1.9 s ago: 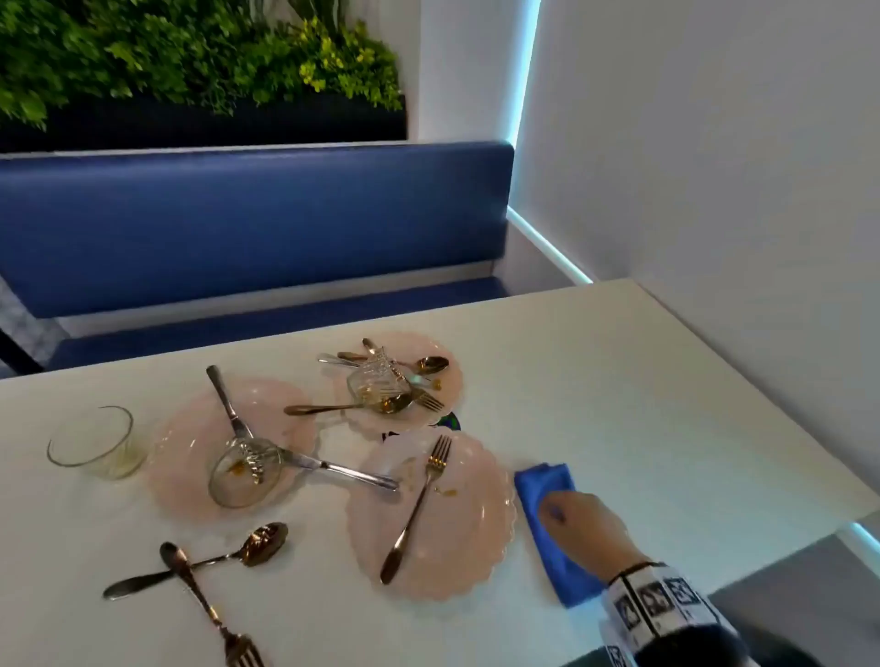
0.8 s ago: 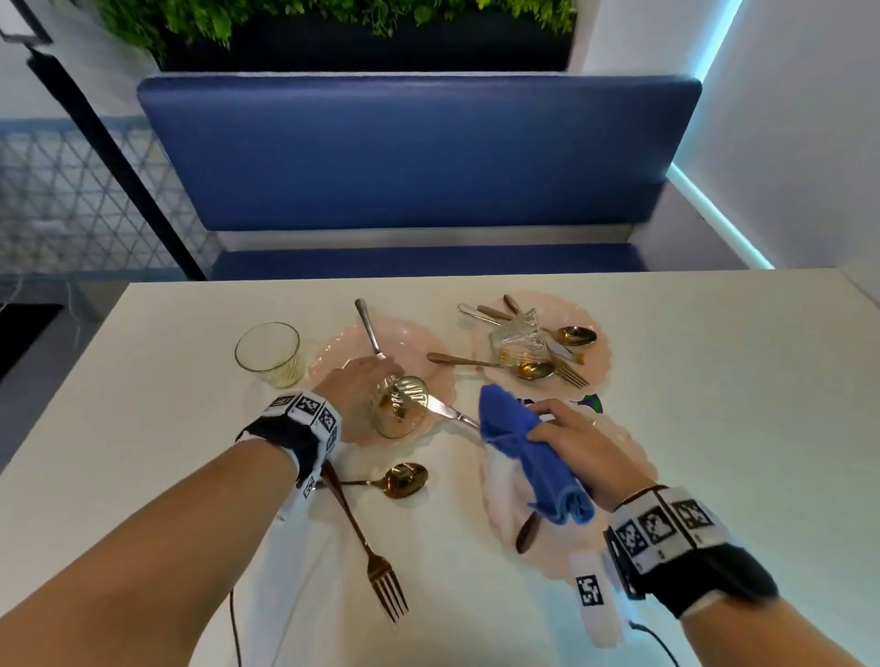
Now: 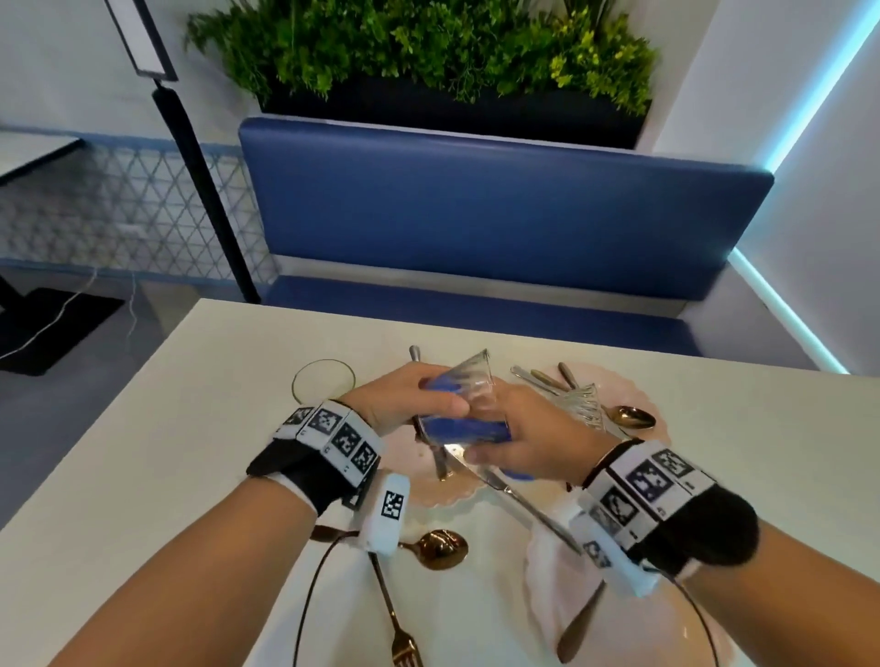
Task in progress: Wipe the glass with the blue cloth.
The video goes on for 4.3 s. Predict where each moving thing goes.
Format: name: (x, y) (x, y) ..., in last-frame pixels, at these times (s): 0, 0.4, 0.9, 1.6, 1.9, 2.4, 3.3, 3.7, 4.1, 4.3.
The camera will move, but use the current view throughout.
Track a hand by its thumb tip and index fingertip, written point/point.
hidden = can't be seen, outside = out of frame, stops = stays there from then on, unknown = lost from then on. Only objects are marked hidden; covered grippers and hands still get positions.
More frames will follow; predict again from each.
blue cloth: (465, 426) (464, 397) (507, 445) (507, 428) (479, 419) (509, 427) (486, 455) (474, 424) (484, 432) (494, 442)
ribbed drinking glass: (461, 399) (463, 384) (496, 419) (485, 395) (469, 398) (467, 463) (279, 413) (238, 428) (256, 429) (256, 429)
left hand: (472, 417)/(484, 408) (433, 322)/(481, 383) (493, 368)/(495, 380) (486, 375)/(480, 365) (452, 343)/(456, 392) (489, 390)/(518, 402) (327, 418)/(235, 370) (280, 438)/(201, 407) (326, 418)/(238, 352) (361, 415)/(299, 350)
right hand: (458, 447)/(439, 417) (469, 423)/(447, 392) (463, 423)/(467, 406) (491, 380)/(468, 383) (454, 414)/(464, 427) (489, 373)/(481, 391) (488, 412)/(459, 418) (475, 402)/(458, 398) (481, 406)/(471, 402) (495, 418)/(478, 408)

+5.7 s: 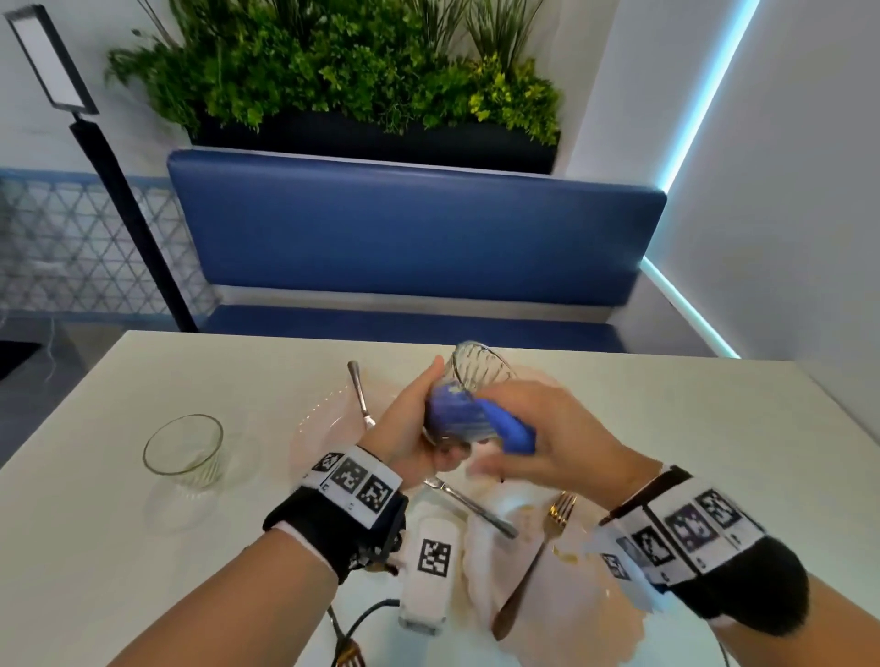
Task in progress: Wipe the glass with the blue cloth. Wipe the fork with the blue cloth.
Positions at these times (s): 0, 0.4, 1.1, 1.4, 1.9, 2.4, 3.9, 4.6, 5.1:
blue cloth: (481, 417) (505, 432) (483, 415) (467, 419) (459, 418) (417, 343) (402, 436) (474, 510) (459, 567)
ribbed drinking glass: (467, 391) (491, 389) (469, 393) (462, 391) (437, 399) (392, 396) (163, 518) stops
left hand: (448, 356)/(483, 393) (485, 370)/(486, 360) (444, 349)/(469, 376) (441, 341)/(447, 364) (421, 359)/(447, 393) (408, 340)/(423, 357) (205, 510)/(156, 479) (330, 594)/(333, 597) (338, 594)/(342, 594)
right hand: (462, 458)/(463, 412) (476, 421)/(464, 386) (451, 430)/(454, 382) (428, 436)/(418, 377) (428, 413)/(432, 380) (417, 349)/(411, 304) (409, 394)/(400, 394) (486, 456)/(457, 461) (463, 505)/(438, 526)

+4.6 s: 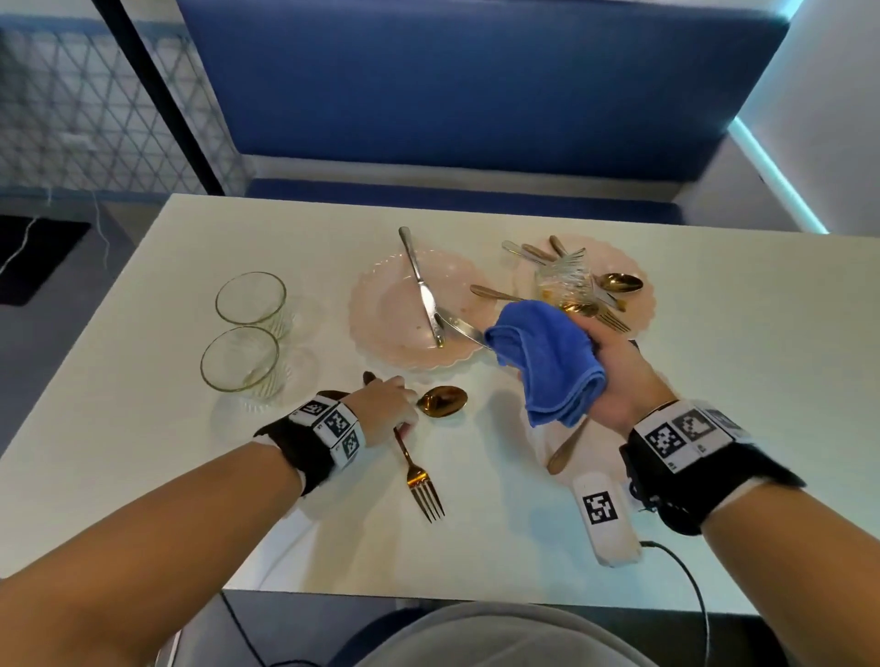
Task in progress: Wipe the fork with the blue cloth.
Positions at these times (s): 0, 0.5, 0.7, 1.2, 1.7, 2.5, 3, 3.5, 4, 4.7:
blue cloth: (547, 359) (524, 412) (511, 427) (522, 438) (601, 332) (609, 247) (497, 307) (431, 418) (510, 393) (529, 374)
gold fork: (406, 454) (412, 442) (428, 428) (480, 383) (525, 327) (616, 302) (527, 235) (391, 332) (310, 453) (335, 458)
gold spoon: (424, 402) (424, 402) (424, 402) (424, 402) (424, 402) (424, 402) (424, 402) (424, 402) (424, 402) (385, 418)
left hand: (399, 433)/(401, 435) (406, 432)/(410, 433) (418, 417)/(427, 418) (471, 383)/(475, 376) (488, 327)/(491, 324) (563, 346)/(573, 368) (484, 328)/(497, 299) (372, 305)/(393, 305) (305, 438)/(318, 445) (337, 395)/(351, 391)
right hand: (564, 308)/(532, 312) (530, 359)/(504, 377) (496, 376)/(480, 402) (489, 414)/(500, 420) (580, 301)/(597, 319) (634, 217)/(609, 230) (503, 266)/(488, 283) (404, 383)/(424, 407) (519, 342)/(484, 358) (542, 331)/(507, 344)

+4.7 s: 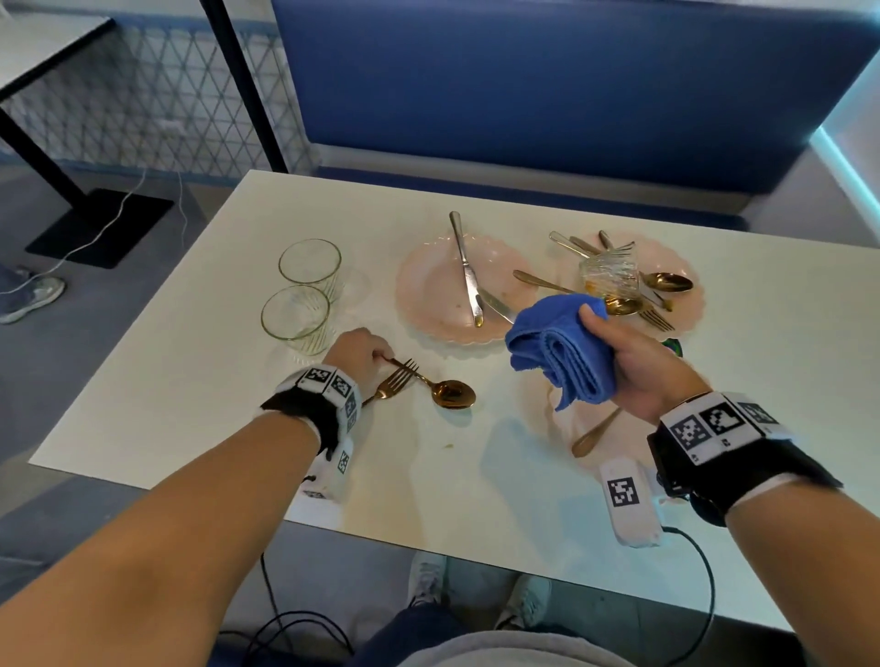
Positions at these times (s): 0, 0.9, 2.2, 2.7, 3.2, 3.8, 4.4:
blue cloth: (562, 347) (562, 348) (684, 281) (637, 310) (522, 360) (541, 349) (672, 320)
gold spoon: (419, 377) (442, 341) (726, 279) (716, 235) (540, 247) (347, 388) (398, 376)
left hand: (377, 356)/(390, 355) (418, 346)/(419, 346) (625, 315)/(636, 338) (616, 311)/(619, 291) (519, 275)/(536, 285) (352, 403)/(351, 396) (395, 389)/(379, 382)
right hand: (580, 305)/(543, 315) (575, 310)/(547, 318) (715, 253)/(691, 269) (641, 278)/(625, 280) (513, 327)/(511, 334) (538, 314)/(527, 318) (700, 281)/(670, 286)

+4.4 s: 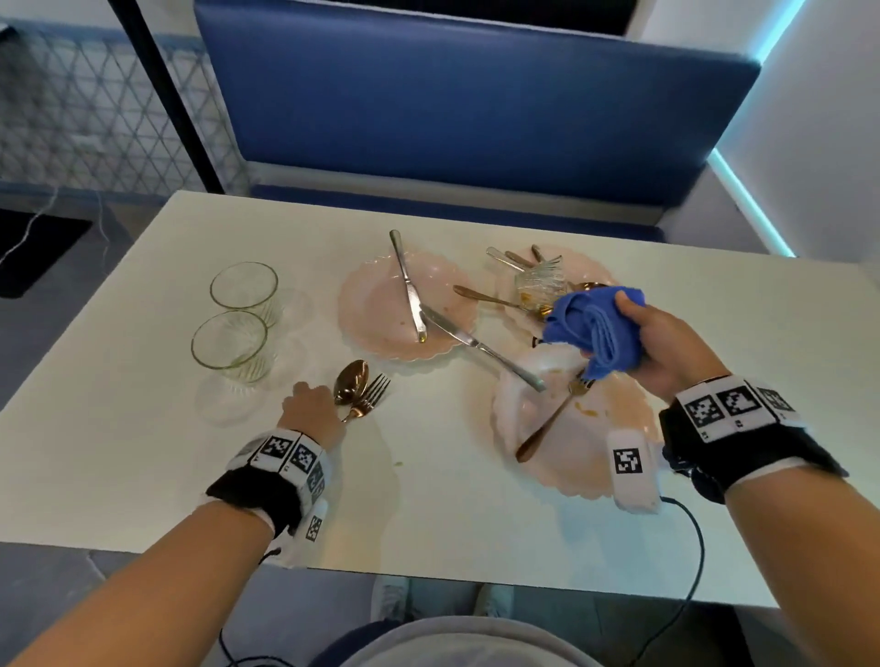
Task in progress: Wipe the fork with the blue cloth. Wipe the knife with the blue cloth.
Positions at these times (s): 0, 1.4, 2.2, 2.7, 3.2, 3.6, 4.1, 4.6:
blue cloth: (595, 327) (600, 375) (588, 311) (470, 325) (420, 375) (462, 334) (554, 284) (596, 306)
gold fork: (555, 415) (605, 350) (549, 320) (479, 268) (306, 283) (298, 388) (349, 350) (329, 383)
left hand: (342, 411)/(325, 405) (568, 369)/(577, 384) (519, 332)/(526, 348) (451, 280)/(456, 270) (301, 271)/(318, 269) (306, 380)/(309, 379) (357, 357)/(356, 351) (502, 342)/(494, 368)
right hand: (616, 292)/(591, 297) (613, 344)/(589, 351) (592, 292)/(572, 288) (470, 287)/(461, 289) (394, 347)/(404, 358) (461, 296)/(445, 297) (569, 246)/(541, 245) (616, 274)/(584, 275)

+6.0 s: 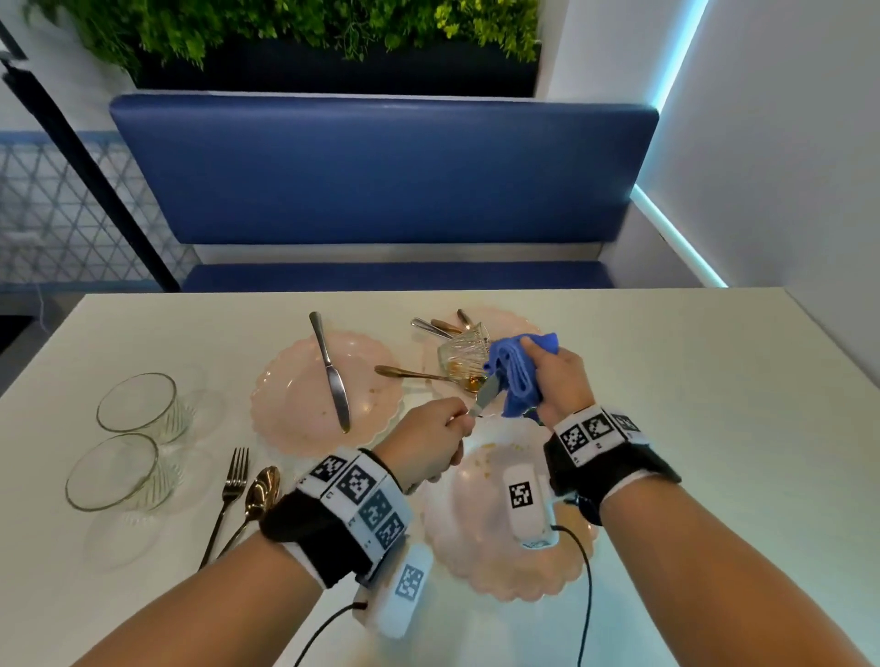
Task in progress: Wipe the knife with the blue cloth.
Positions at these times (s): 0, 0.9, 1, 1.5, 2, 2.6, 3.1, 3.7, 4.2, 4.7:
blue cloth: (518, 369) (443, 359) (436, 352) (379, 389) (332, 463) (347, 430) (377, 422) (535, 423) (526, 479) (426, 453)
silver table knife: (481, 400) (413, 400) (407, 399) (395, 357) (306, 412) (190, 447) (220, 528) stops
pink scalloped plate: (506, 509) (506, 509) (506, 509) (506, 509) (506, 509) (506, 509) (506, 509) (506, 509) (497, 514) (469, 504)
left hand: (466, 416)/(469, 435) (394, 437)/(404, 457) (391, 437)/(397, 462) (379, 434)/(379, 449) (313, 384)/(327, 382) (206, 460)/(221, 471) (217, 534)/(215, 535) (427, 485)/(412, 501) (410, 475)/(421, 496) (374, 452)/(397, 449)
right hand: (524, 342)/(514, 345) (451, 347)/(432, 339) (449, 331)/(423, 330) (395, 365)/(370, 366) (313, 437)/(313, 441) (340, 409)/(330, 398) (377, 400)/(363, 389) (535, 398)/(521, 393) (523, 518)/(517, 468) (427, 475)/(414, 444)

